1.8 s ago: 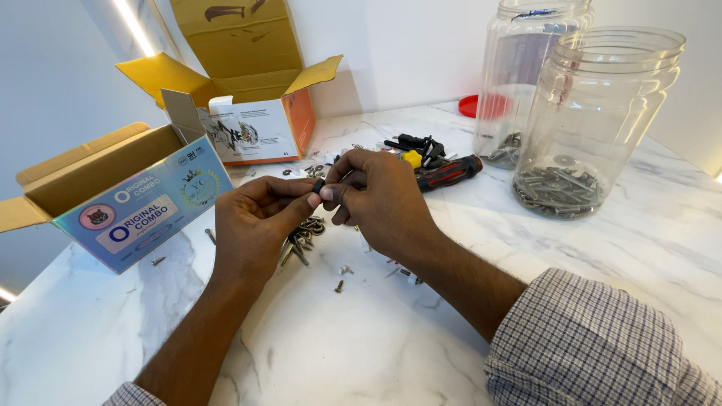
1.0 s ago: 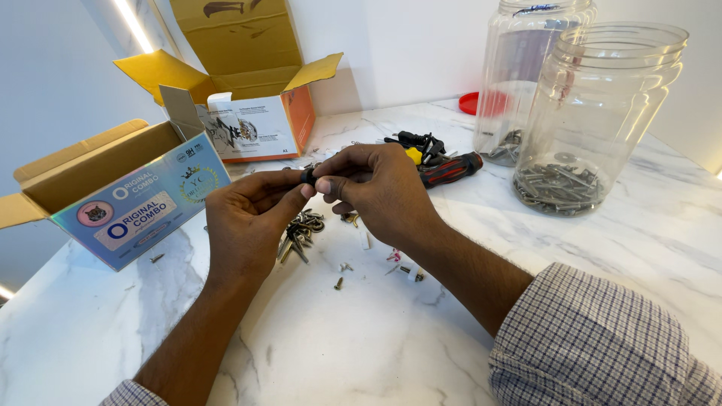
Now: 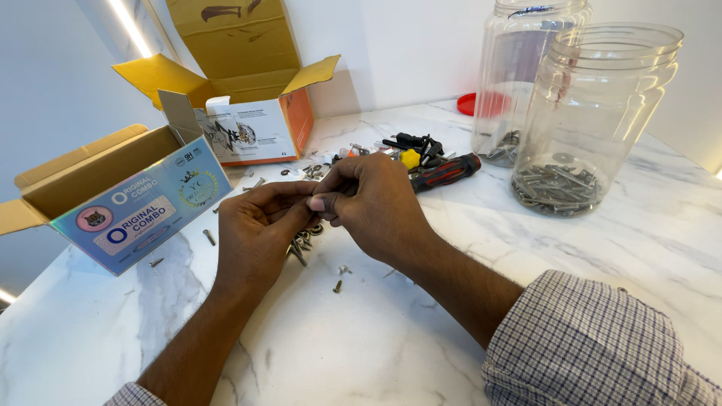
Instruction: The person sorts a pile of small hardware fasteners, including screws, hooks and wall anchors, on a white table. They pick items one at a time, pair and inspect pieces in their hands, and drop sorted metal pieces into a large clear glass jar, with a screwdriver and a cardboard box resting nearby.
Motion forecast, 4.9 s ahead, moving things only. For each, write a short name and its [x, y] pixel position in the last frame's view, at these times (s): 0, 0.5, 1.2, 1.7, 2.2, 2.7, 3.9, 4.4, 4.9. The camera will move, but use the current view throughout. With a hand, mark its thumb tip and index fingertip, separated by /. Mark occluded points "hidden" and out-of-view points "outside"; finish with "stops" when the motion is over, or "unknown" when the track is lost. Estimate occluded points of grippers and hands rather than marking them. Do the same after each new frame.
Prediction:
black round washer: hidden hidden [312, 201] [311, 200] [309, 198] [308, 199] [307, 181] [310, 193] [366, 115]
left hand: [313, 201]/[317, 184] [312, 207]/[317, 196] [310, 209]/[312, 194] [308, 209]/[314, 196] [306, 207]/[312, 194] [304, 206]/[311, 188] [295, 189]/[305, 173] [298, 188]/[311, 180] [307, 195]/[314, 186]
right hand: [315, 200]/[320, 203] [308, 211]/[322, 205] [302, 213]/[310, 196] [305, 214]/[324, 210] [307, 208]/[316, 206] [316, 205]/[312, 192] [324, 169]/[313, 168] [309, 183]/[313, 177] [306, 200]/[317, 189]

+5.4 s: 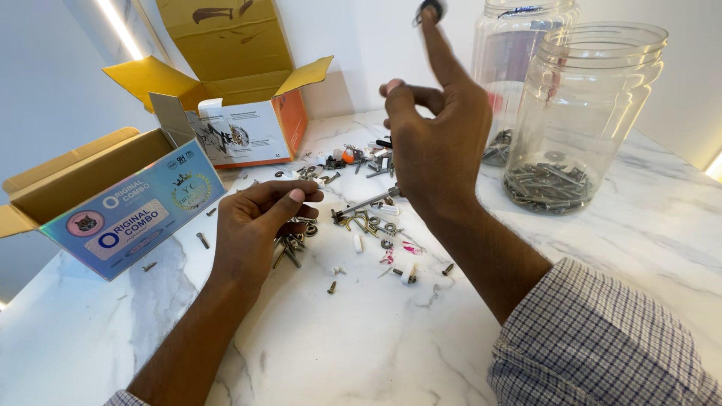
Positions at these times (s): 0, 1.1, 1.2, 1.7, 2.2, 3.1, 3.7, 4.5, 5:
bunch of mixed metal fasteners: [293, 238] [292, 225] [292, 226] [287, 223] [299, 236] [293, 221] [300, 230] [298, 231] [301, 237]
left hand: [298, 192]/[312, 188] [321, 234]/[312, 210] [320, 229]/[320, 210] [320, 220]/[311, 199] [307, 209]/[306, 198] [306, 231]/[313, 208] [290, 227]/[296, 209] [279, 221]/[296, 198] [301, 214]/[283, 164]
right hand: [396, 94]/[431, 16] [343, 226]/[331, 219] [341, 226]/[332, 222] [319, 198]/[306, 188] [305, 217]/[306, 213] [363, 135]/[348, 95] [311, 244]/[300, 227] [318, 224]/[316, 220] [307, 202]/[303, 187]

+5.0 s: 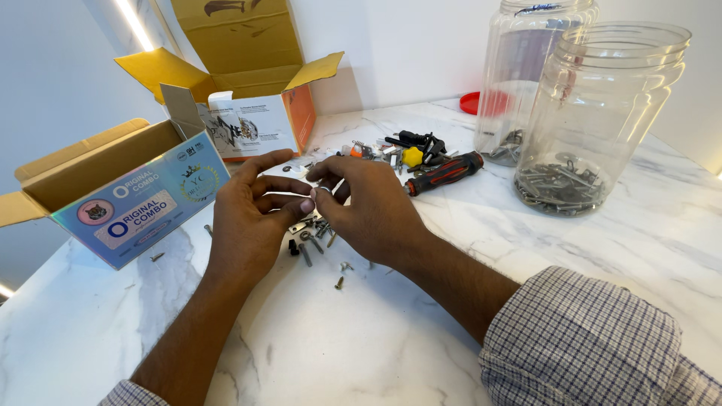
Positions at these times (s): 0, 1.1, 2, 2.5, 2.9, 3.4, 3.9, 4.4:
bunch of mixed metal fasteners: [310, 230] hidden [308, 222] [300, 220] [296, 223] [299, 227] stops
black-headed bolt: [293, 247] [293, 247] [215, 240] [212, 248] stops
brass hook with white anchor: hidden [297, 192] [367, 230] stops
left hand: [310, 207]/[293, 156] [294, 184]/[277, 149] [333, 238]/[330, 207] [320, 222]/[317, 213] [317, 223]/[318, 198] [318, 216]/[315, 204] [305, 207]/[308, 194] [304, 205]/[306, 197]
right hand: [317, 195]/[313, 179] [312, 224]/[299, 224] [392, 106]/[378, 78] [338, 228]/[333, 216] [335, 228]/[337, 217] [316, 215]/[320, 202] [313, 219]/[323, 215] [330, 225]/[333, 222]

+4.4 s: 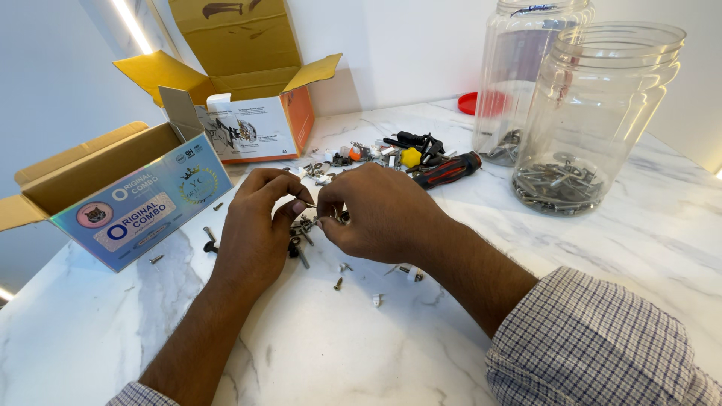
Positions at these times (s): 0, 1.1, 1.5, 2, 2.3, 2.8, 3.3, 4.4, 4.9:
curved brass hook: [310, 206] [602, 6] [607, 17] [605, 19] [594, 19] [569, 104] [548, 175] stops
small screw with nut: hidden hidden hidden hidden hidden hidden hidden [320, 221] [314, 203]
left hand: [302, 205]/[304, 197] [321, 223]/[318, 206] [323, 228]/[317, 212] [321, 225]/[317, 213] [322, 224]/[318, 213] [317, 224]/[315, 213] [312, 221]/[310, 218] [306, 222]/[311, 200] [304, 204]/[304, 173]
right hand: [328, 224]/[331, 222] [458, 72]/[601, 4] [464, 73]/[605, 16] [472, 73]/[608, 10] [470, 72]/[586, 21] [464, 71]/[585, 5] [342, 193]/[337, 170] [334, 221]/[336, 214] [320, 211]/[320, 200]

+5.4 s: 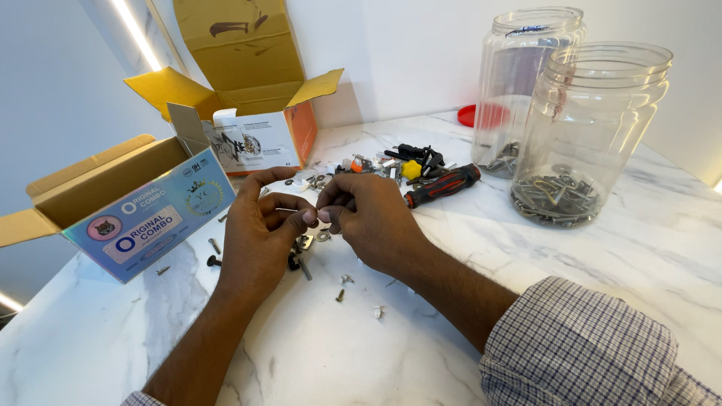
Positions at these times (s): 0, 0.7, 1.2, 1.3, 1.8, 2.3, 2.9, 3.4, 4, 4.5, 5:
left hand: [313, 216]/[294, 177] [313, 215]/[314, 205] [315, 218]/[319, 207] [315, 217]/[319, 207] [306, 209]/[310, 204] [309, 208]/[308, 198] [312, 211]/[311, 210] [309, 208]/[312, 198] [312, 218]/[315, 213] [320, 223]/[316, 212] [310, 210]/[314, 196]

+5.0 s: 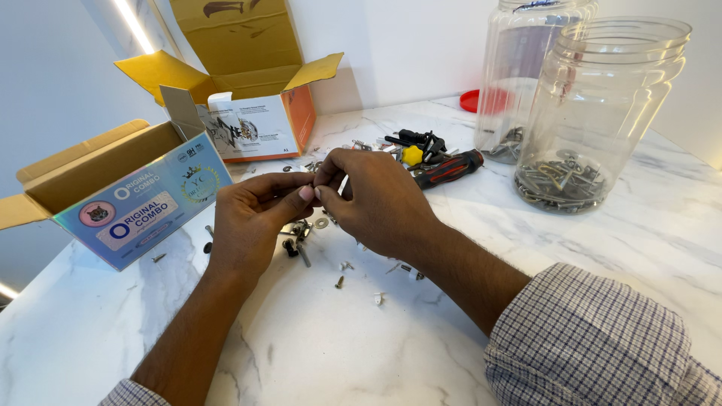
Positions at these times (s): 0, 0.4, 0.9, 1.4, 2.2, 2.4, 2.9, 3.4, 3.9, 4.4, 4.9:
left hand: [308, 191]/[311, 178] [306, 191]/[311, 176] [312, 198]/[314, 179] [308, 191]/[309, 179] [311, 199]/[308, 179] [311, 201]/[310, 182] [310, 198]/[304, 170] [312, 197]/[305, 169] [308, 196]/[300, 170] [311, 198]/[302, 168] [311, 195]/[290, 153]

